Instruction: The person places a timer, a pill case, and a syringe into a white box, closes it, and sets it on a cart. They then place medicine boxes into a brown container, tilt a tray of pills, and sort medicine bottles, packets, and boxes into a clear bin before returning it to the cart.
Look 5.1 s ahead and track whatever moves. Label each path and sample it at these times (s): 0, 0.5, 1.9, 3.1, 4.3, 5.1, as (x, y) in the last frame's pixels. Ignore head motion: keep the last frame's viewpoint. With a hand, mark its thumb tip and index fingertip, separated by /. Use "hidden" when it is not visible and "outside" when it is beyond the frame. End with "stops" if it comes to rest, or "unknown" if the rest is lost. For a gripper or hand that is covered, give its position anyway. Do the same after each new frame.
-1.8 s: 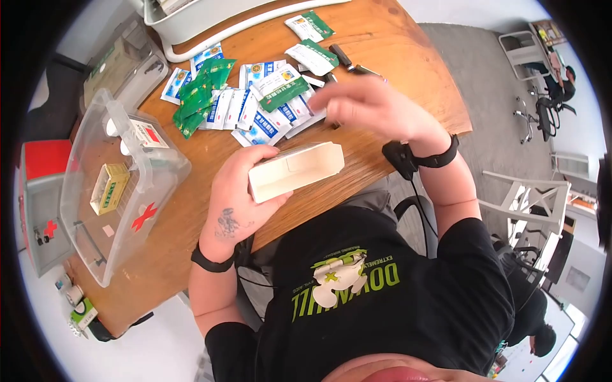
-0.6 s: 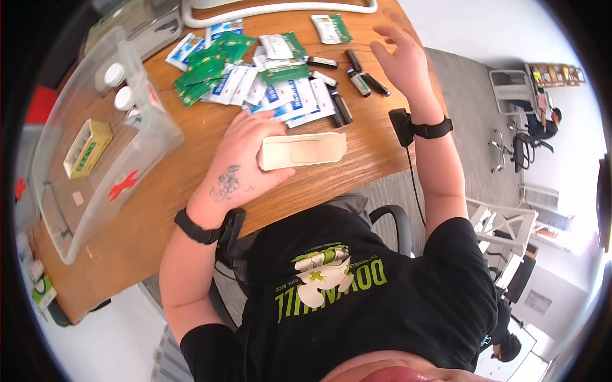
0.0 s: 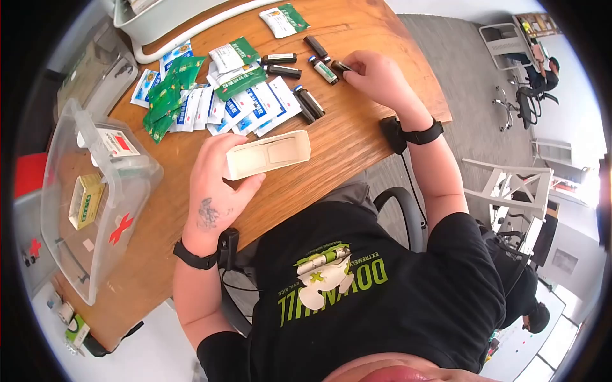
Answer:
open white medicine carton: (269, 155) (270, 156) (270, 156) (256, 164) (274, 160) (249, 169)
brown vial with blue cap: (340, 68) (347, 33) hidden (272, 154) (272, 134) (253, 177)
brown vial with purple cap: (317, 48) (317, 48) hidden (248, 151) (264, 166) hidden
brown vial with blue cap: (323, 70) (323, 70) (325, 70) (254, 164) stops
right hand: (347, 73)/(347, 65) (349, 42)/(352, 36) (322, 75)/(323, 64) (260, 167)/(233, 149) (282, 139)/(265, 129) (257, 187)/(250, 170)

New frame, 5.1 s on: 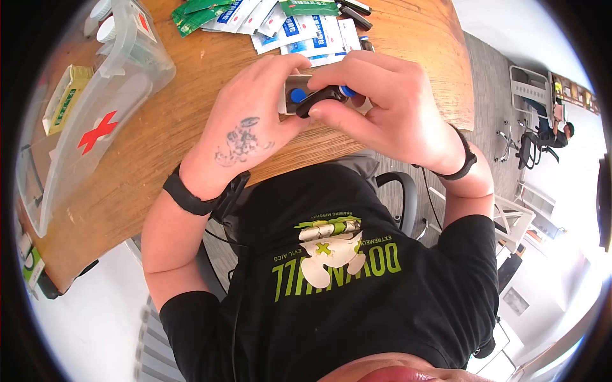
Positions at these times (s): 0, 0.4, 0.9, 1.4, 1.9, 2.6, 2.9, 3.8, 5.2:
open white medicine carton: (298, 94) (294, 95) (292, 94) (302, 89) (307, 89) (313, 85) (328, 85) (328, 87) (329, 98)
brown vial with blue cap: (323, 98) (314, 90) (320, 79) (324, 69) (323, 63) (297, 91) (295, 94) (294, 95) (294, 107)
brown vial with purple cap: hidden hidden hidden hidden hidden (310, 76) (310, 78) (309, 78) (310, 90)
brown vial with blue cap: (297, 95) (297, 91) (296, 86) (296, 81) (291, 73) (294, 76) (293, 79) (293, 79) (293, 91)
brown vial with purple cap: (356, 18) (356, 18) (356, 18) (356, 18) (356, 18) (356, 18) (356, 16) (393, 49) (314, 105)
brown vial with blue cap: (366, 44) (366, 44) (366, 44) (366, 44) (366, 44) (366, 44) (366, 44) (366, 44) (370, 59)
left hand: (298, 108)/(305, 64) (304, 112)/(305, 67) (305, 114)/(304, 65) (304, 104)/(296, 52) (307, 107)/(295, 57) (307, 107)/(300, 58) (305, 109)/(303, 59) (306, 110)/(302, 61) (297, 121)/(302, 73)
right hand: (319, 113)/(322, 89) (309, 99)/(314, 80) (306, 94)/(310, 73) (306, 76)/(322, 64) (309, 65)/(319, 51) (329, 82)/(318, 60) (376, 22)/(375, 15) (382, 61)/(387, 37) (375, 54)/(371, 33)

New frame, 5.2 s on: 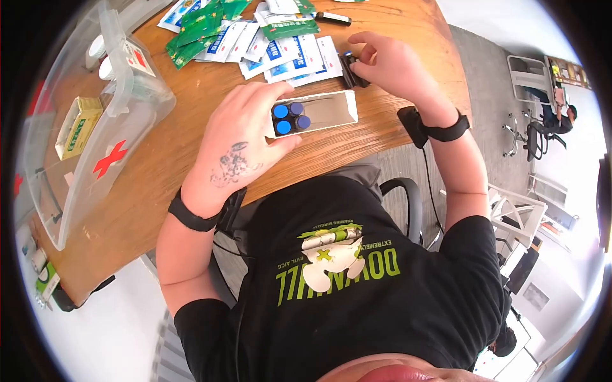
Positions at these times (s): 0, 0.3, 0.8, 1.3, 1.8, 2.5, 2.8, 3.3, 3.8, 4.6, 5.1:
brown vial with blue cap: (356, 70) (359, 53) (336, 112) (330, 113) (330, 114) (312, 106) (310, 108) (308, 112) (309, 107) (314, 101) (324, 100)
brown vial with blue cap: (346, 73) (346, 73) (346, 73) (394, 53) (403, 78) (322, 119) stops
right hand: (359, 64)/(353, 43) (365, 59)/(356, 40) (346, 118)/(342, 100) (389, 55)/(397, 44) (392, 87)/(403, 65) (332, 128)/(332, 109) (339, 126)/(331, 110) (345, 124)/(314, 105) (349, 120)/(313, 98) (349, 130)/(331, 101) (351, 132)/(336, 105)

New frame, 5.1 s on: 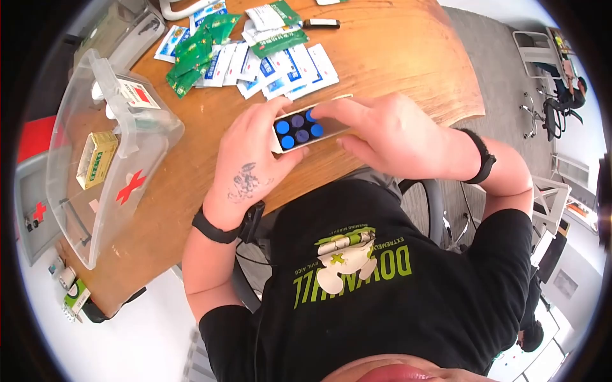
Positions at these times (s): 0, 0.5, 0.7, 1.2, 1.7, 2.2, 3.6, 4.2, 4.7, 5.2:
open white medicine carton: (314, 125) (315, 124) (316, 123) (316, 122) (315, 124) (311, 124) (334, 119) (333, 120) (49, 166) (93, 172)
brown vial with blue cap: (321, 24) (321, 24) (315, 26) (371, 55) (337, 123) (335, 114) hidden hidden hidden hidden
left hand: (297, 150)/(288, 104) (297, 150)/(286, 104) (296, 151)/(287, 107) (294, 148)/(284, 107) (296, 151)/(286, 104) (289, 154)/(280, 98) (313, 153)/(311, 98) (310, 149)/(306, 124) unknown
right hand: (348, 140)/(328, 115) (325, 25)/(319, 11) (317, 28)/(308, 14) (371, 61)/(363, 36) (341, 133)/(332, 117) (352, 126)/(346, 96) (348, 127)/(345, 114) (390, 76)/(384, 55) (398, 23)/(385, 14) (400, 21)/(390, 12)

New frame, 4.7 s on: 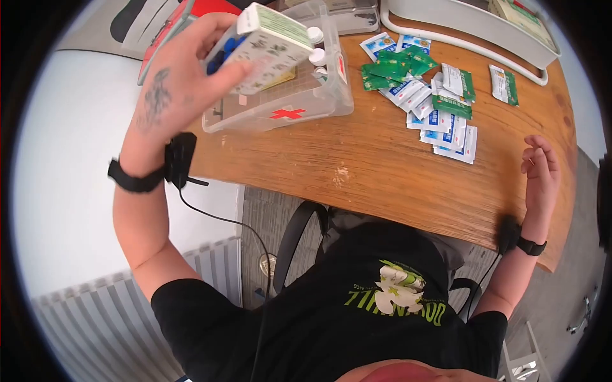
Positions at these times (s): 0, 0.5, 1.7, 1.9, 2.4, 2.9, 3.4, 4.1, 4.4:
open white medicine carton: (263, 50) (266, 79) (268, 87) stops
green and white medicine packet: (451, 102) (451, 102) (451, 102) (451, 102) (451, 102) (451, 102) (458, 104) (468, 106) (464, 109)
green foil sachet: (417, 62) (417, 62) (417, 62) (417, 62) (417, 62) (417, 62) (405, 69) (423, 115) (426, 118)
green foil sachet: (393, 66) (393, 66) (393, 66) (393, 66) (393, 66) (393, 66) (388, 66) (424, 80) (424, 80)
left hand: (240, 68)/(242, 28) (257, 86)/(254, 68) (249, 72)/(253, 52) (248, 44)/(243, 29) (406, 154)/(411, 142) (399, 140)/(403, 133) (398, 135)/(403, 127) stops
right hand: (537, 149)/(532, 136) (540, 149)/(537, 136) (532, 146)/(529, 136) (529, 145)/(526, 138) (521, 142)/(519, 136) (487, 108)/(493, 97) (397, 81)/(394, 51) (433, 138)/(425, 110) (502, 89)/(516, 94)

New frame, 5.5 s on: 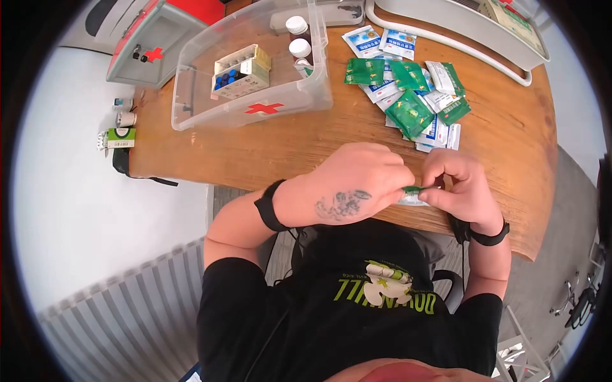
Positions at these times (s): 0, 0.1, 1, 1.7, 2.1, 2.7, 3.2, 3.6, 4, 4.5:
green and white medicine packet: (445, 78) (445, 78) (445, 78) (445, 78) (445, 78) (454, 81) (454, 79) (472, 99) (469, 136) (210, 53)
green and white medicine packet: (413, 196) (411, 207) (225, 89) (238, 92) stops
left hand: (396, 197)/(402, 186) (393, 207)/(399, 197) (213, 85)/(210, 82) (219, 91)/(214, 89) (234, 49)/(232, 46) (452, 80)/(450, 55) (456, 85)/(455, 51) (484, 103)/(479, 76) (456, 135)/(466, 125) (198, 43)/(195, 40)
right hand: (420, 197)/(429, 189) (421, 208)/(427, 195) (454, 138)/(451, 131) (457, 135)/(455, 130) (462, 128)/(458, 124) (495, 107)/(489, 102) (491, 104)/(489, 97) (480, 114)/(474, 108) (463, 138)/(469, 125) (477, 122)/(479, 107)

